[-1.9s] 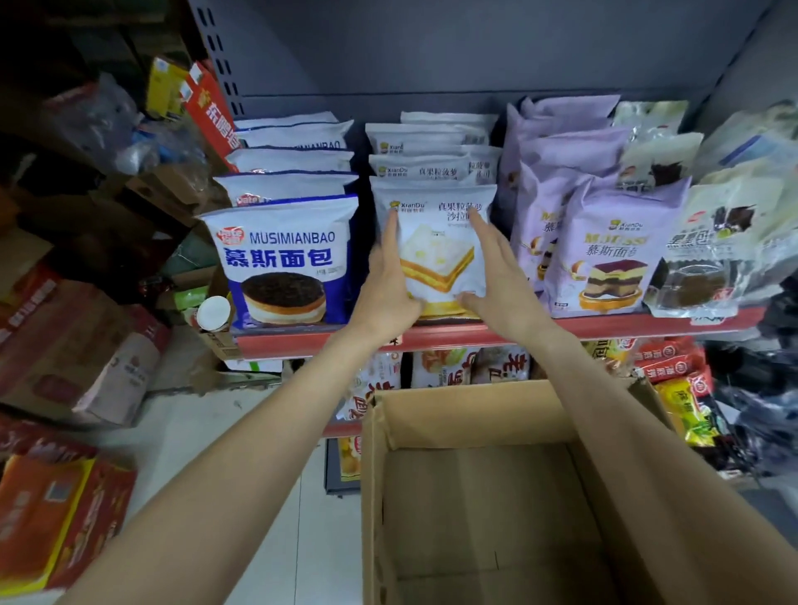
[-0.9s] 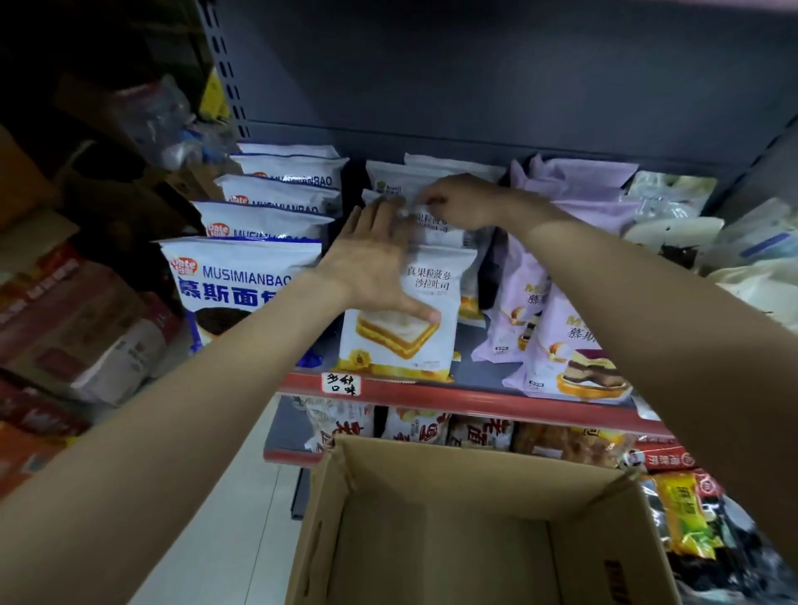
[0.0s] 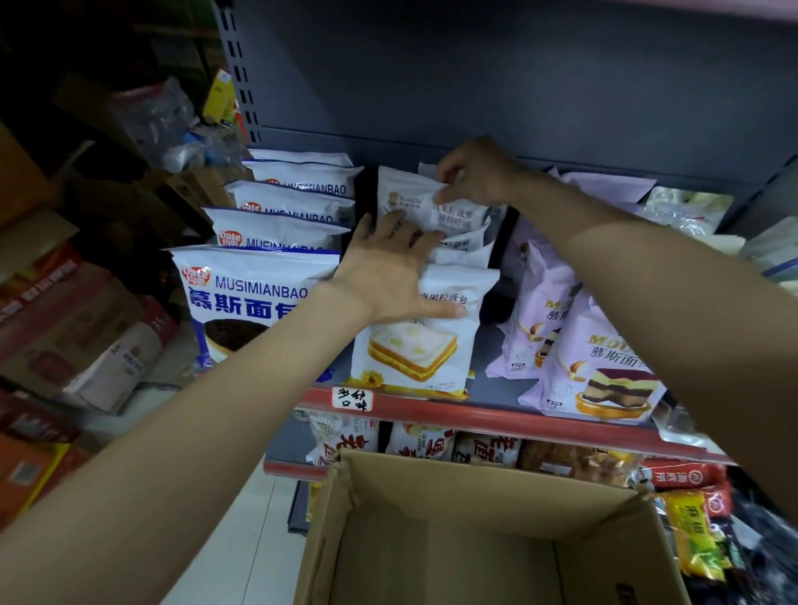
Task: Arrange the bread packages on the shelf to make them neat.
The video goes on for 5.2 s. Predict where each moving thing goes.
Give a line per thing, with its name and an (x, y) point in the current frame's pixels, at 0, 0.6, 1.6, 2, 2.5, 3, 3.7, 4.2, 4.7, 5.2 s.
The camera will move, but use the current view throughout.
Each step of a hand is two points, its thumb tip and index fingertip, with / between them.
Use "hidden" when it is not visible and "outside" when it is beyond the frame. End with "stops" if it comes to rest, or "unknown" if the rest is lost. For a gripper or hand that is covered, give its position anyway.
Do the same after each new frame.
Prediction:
white toast package: (430, 202) (425, 195) (425, 195) (425, 195) (425, 195) (425, 195) (425, 195) (436, 192) (443, 196) (412, 190)
white toast package: (430, 170) (453, 176) (451, 176) (448, 174) (455, 177) (469, 177) (464, 174) (428, 163) (421, 161) (421, 161)
left hand: (461, 305)/(442, 224) (455, 340)/(454, 216) (455, 234)/(434, 198) (450, 237)/(432, 200) (449, 240)/(431, 202) (451, 242)/(427, 208) (449, 242)/(424, 214) (435, 208)/(427, 182) (445, 225)/(436, 188) (449, 344)/(421, 246)
right hand: (434, 201)/(434, 182) (461, 169)/(452, 164) (461, 158)/(456, 159) (473, 164)/(470, 162) (460, 180)/(462, 161) (492, 186)/(493, 163) (497, 166)/(487, 164) (459, 164)/(460, 160) (459, 137)/(468, 113) (417, 193)/(449, 155)

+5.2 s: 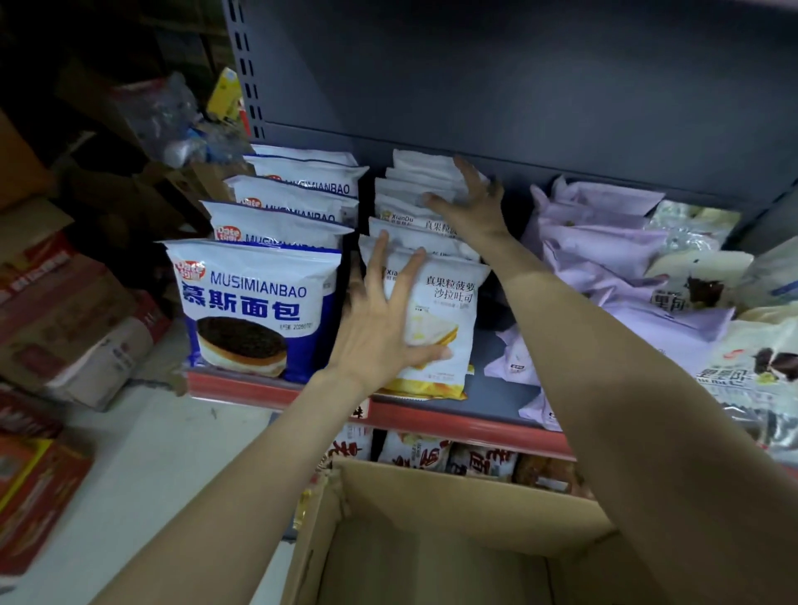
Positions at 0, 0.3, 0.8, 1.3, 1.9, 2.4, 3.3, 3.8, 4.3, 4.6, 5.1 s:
purple mousse bread package: (648, 343) (648, 343) (648, 343) (648, 343) (646, 375) (596, 357) (557, 350) (544, 350) (547, 351) (551, 352) (548, 345)
purple mousse bread package: (586, 284) (586, 284) (586, 284) (586, 284) (586, 284) (604, 275) (572, 266) (565, 269) (584, 271) (586, 274) (566, 266)
purple mousse bread package: (601, 246) (601, 246) (601, 246) (601, 246) (601, 246) (601, 246) (601, 246) (601, 246) (601, 246) (571, 239) (559, 238)
purple mousse bread package: (607, 197) (607, 197) (607, 197) (607, 197) (607, 197) (607, 197) (591, 195) (565, 192) (553, 185) stops
left hand: (450, 352)/(425, 250) (446, 349)/(424, 244) (423, 358)/(369, 249) (424, 365)/(389, 273) (634, 414)/(556, 284) (603, 374)/(547, 263) (577, 366)/(598, 263) (568, 377)/(578, 273) (588, 359)/(608, 253) (560, 376)/(548, 250) (554, 366)/(538, 254)
right hand: (422, 195)/(456, 159) (421, 201)/(451, 163) (406, 327)/(463, 253) (420, 341)/(471, 262) (664, 406)/(694, 334) (665, 347)/(656, 294) (592, 193)/(582, 194) (586, 172)/(572, 171) (598, 155)/(584, 142) (615, 234)/(584, 217) (599, 230)/(578, 214)

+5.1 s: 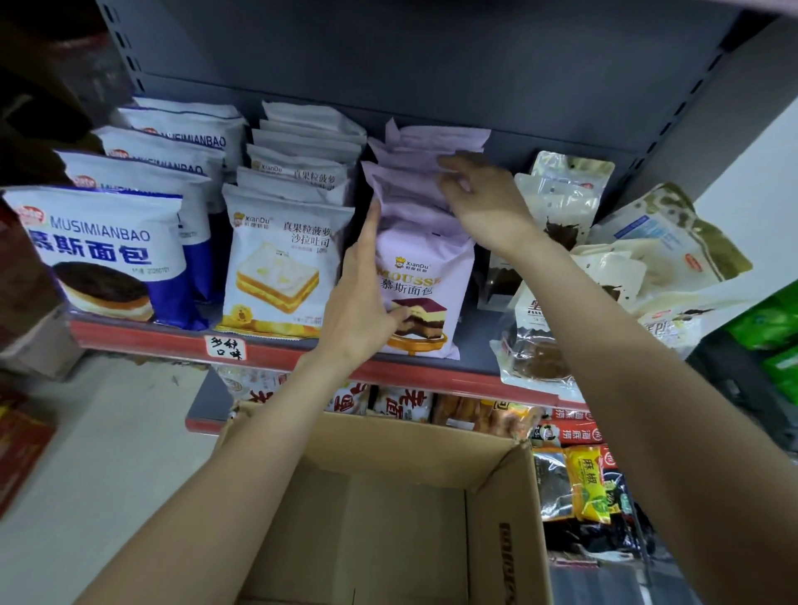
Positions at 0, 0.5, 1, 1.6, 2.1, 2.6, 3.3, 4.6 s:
cream chocolate bread pouch: (542, 337) (542, 337) (542, 337) (571, 320) (551, 317) (549, 321) (540, 325) (540, 325)
cream chocolate bread pouch: (542, 237) (542, 237) (542, 237) (542, 237) (542, 237) (542, 237) (555, 221) (543, 233)
gold-topped bread pouch: (571, 177) (571, 177) (571, 177) (571, 177) (571, 177) (564, 169) (557, 171) (513, 168)
left hand: (410, 306)/(372, 197) (394, 246)/(365, 201) (406, 255)/(389, 198) (564, 378)/(527, 283) (503, 364)/(497, 309) (529, 270)/(556, 242) (526, 212)/(531, 177) (485, 247)/(507, 234)
right hand: (445, 176)/(435, 163) (442, 235)/(486, 210) (480, 271)/(517, 222) (586, 378)/(592, 336) (627, 324)/(607, 297) (578, 152)/(558, 150) (567, 165)/(561, 146) (537, 184)/(511, 153)

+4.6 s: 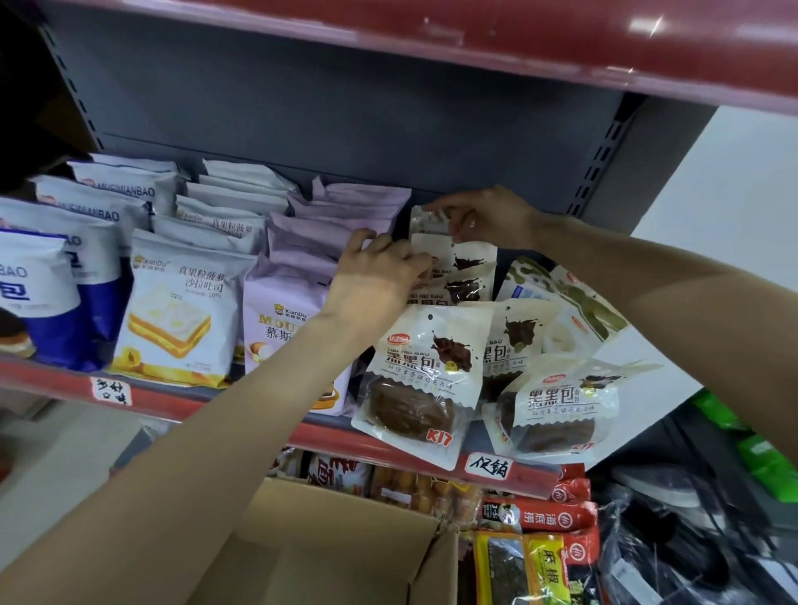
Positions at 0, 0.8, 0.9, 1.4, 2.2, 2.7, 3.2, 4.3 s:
cream chocolate bread pouch: (557, 408) (557, 408) (557, 408) (557, 408) (557, 408) (557, 408) (557, 408) (589, 433)
cream chocolate bread pouch: (449, 287) (430, 277) (430, 278) (442, 276) (406, 267) stops
cream chocolate bread pouch: (464, 258) (438, 240) stops
gold-topped bread pouch: (436, 225) (443, 218) (442, 219) (454, 219) stops
cream chocolate bread pouch: (595, 297) (595, 297) (595, 297) (586, 305) (530, 274) (538, 237) stops
gold-topped bread pouch with blue label: (559, 306) (559, 306) (559, 306) (559, 306) (560, 333) (548, 288) (529, 279) (578, 276)
cream chocolate bread pouch: (517, 339) (517, 339) (517, 339) (517, 339) (510, 360) (516, 346) (512, 345) (542, 340)
left hand: (390, 299)/(410, 287) (396, 251)/(398, 238) (394, 244)/(402, 238) (460, 255)/(462, 241) (522, 300)/(519, 299) (499, 301)/(516, 270) (508, 290)/(509, 285) (511, 305)/(544, 267)
right hand: (457, 240)/(431, 210) (459, 242)/(446, 207) (458, 229)/(459, 221) (530, 238)/(521, 234) (581, 248)/(564, 253) (566, 251)/(557, 256) (548, 248)/(540, 254) (564, 407)/(559, 388)

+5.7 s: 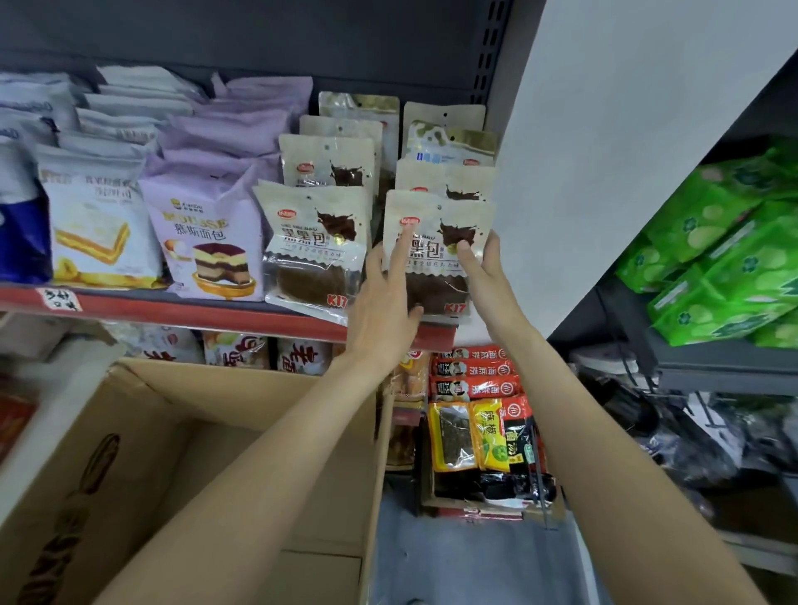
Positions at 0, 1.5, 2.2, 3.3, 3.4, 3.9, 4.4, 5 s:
cream chocolate bread pouch: (312, 250) (319, 247) (332, 248) (331, 253) (332, 253) (338, 261) (328, 269) (328, 269)
cream chocolate bread pouch: (434, 256) (425, 270) stops
cream chocolate bread pouch: (327, 165) (323, 166) (344, 172) (323, 163) stops
gold-topped bread pouch: (359, 107) (359, 107) (359, 107) (343, 103) (343, 103) (355, 104) stops
left hand: (418, 303)/(411, 221) (291, 216)/(304, 188) (306, 190)/(332, 187) (309, 188)/(319, 182) (307, 190)/(317, 183) (342, 213)/(349, 187) (412, 215)/(404, 224) (437, 223)/(433, 156)
right hand: (460, 243)/(470, 224) (364, 160)/(349, 146) (371, 148)/(342, 133) (384, 123)/(360, 114) (384, 124)/(362, 111) (438, 174)/(439, 166) (460, 246)/(456, 230) (474, 136)/(476, 131)

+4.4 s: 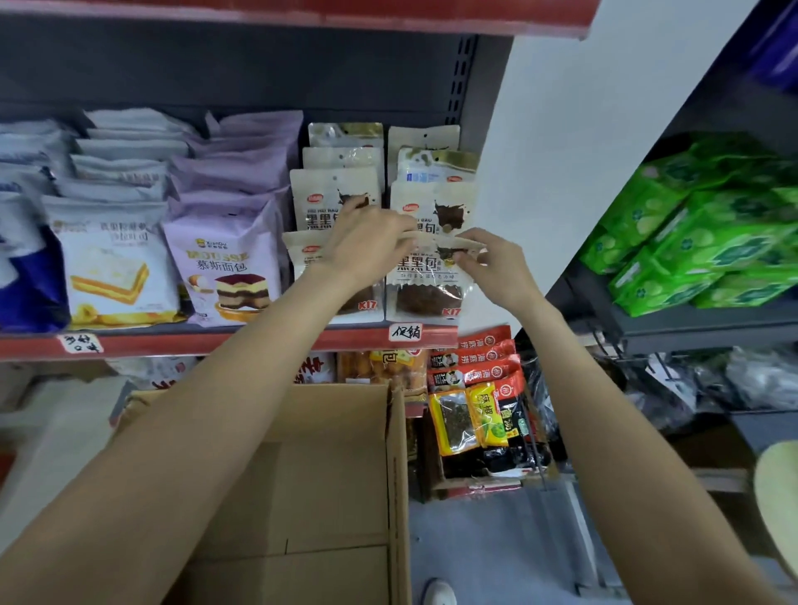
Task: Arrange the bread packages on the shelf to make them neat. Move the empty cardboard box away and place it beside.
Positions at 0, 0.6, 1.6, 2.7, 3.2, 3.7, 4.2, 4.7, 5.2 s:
empty cardboard box: (281, 499) (281, 499) (281, 499) (256, 551) outside outside outside outside outside
cream chocolate bread pouch: (430, 277) (431, 278) (438, 279) (380, 370) (380, 370) hidden hidden hidden hidden
left hand: (417, 234)/(408, 242) (438, 239)/(427, 181) (435, 234)/(432, 220) outside outside outside outside outside outside
right hand: (457, 256)/(451, 242) (458, 160)/(457, 153) (491, 195)/(459, 195) outside outside outside outside outside outside

